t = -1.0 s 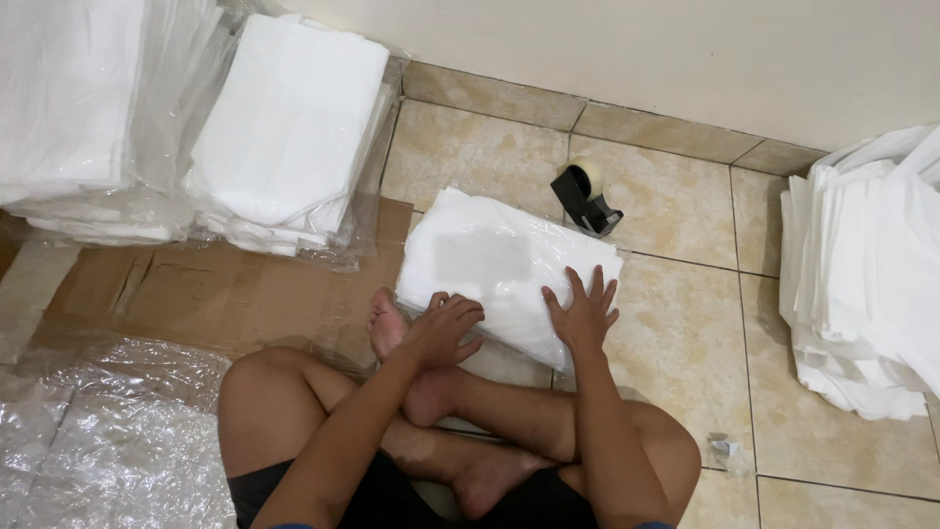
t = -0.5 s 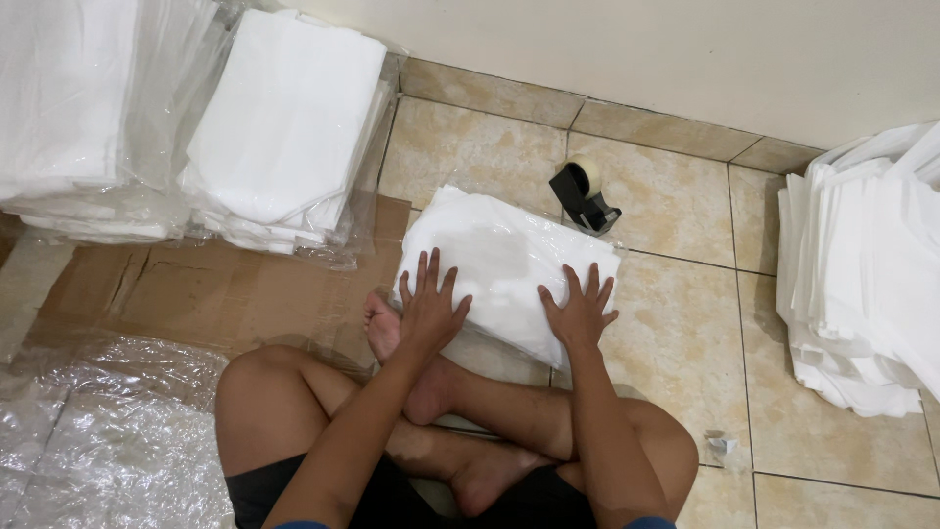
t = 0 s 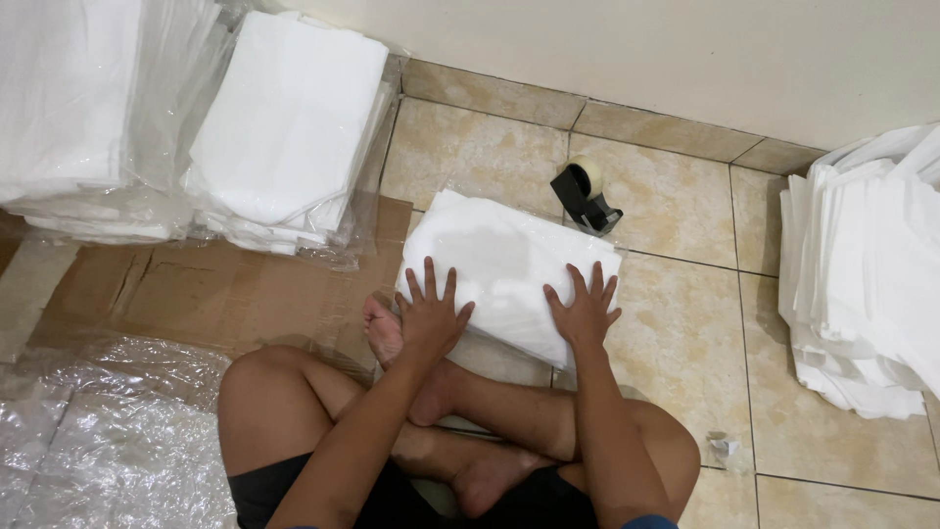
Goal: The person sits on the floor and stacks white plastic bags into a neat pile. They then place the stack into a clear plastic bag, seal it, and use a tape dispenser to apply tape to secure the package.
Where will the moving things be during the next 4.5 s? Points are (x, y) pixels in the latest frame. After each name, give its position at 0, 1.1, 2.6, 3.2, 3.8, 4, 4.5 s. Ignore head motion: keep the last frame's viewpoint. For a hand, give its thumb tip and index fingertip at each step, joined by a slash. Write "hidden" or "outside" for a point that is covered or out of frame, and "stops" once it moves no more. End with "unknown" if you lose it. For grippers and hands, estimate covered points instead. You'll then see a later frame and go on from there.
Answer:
left hand: (473, 303)/(453, 273) (507, 277)/(504, 229) stops
right hand: (545, 286)/(569, 268) (519, 268)/(550, 241) stops

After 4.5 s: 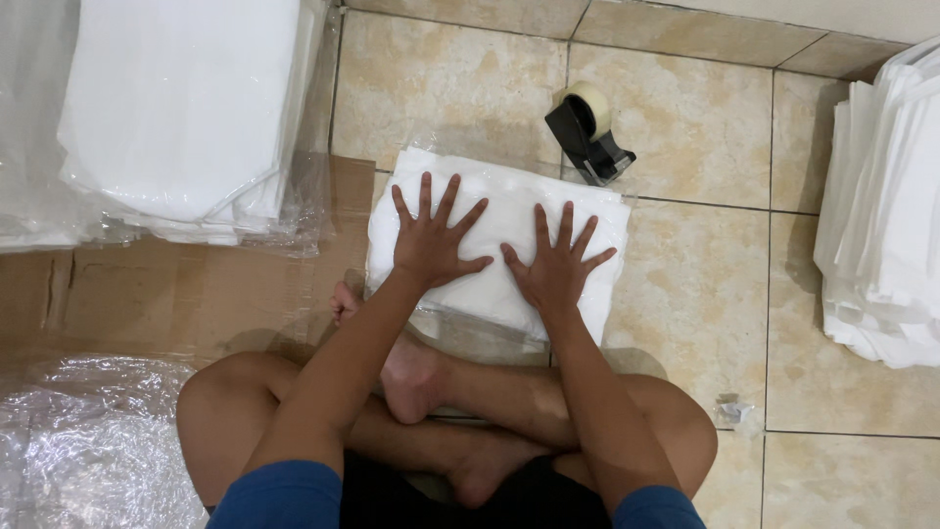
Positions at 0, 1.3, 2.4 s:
stack of white bags in clear plastic wrap: (498, 247) (498, 255) (444, 342)
left hand: (491, 261)/(484, 202) (390, 221)/(357, 205) (292, 316)/(331, 314)
right hand: (503, 243)/(538, 208) (580, 270)/(605, 270) (643, 298)/(591, 262)

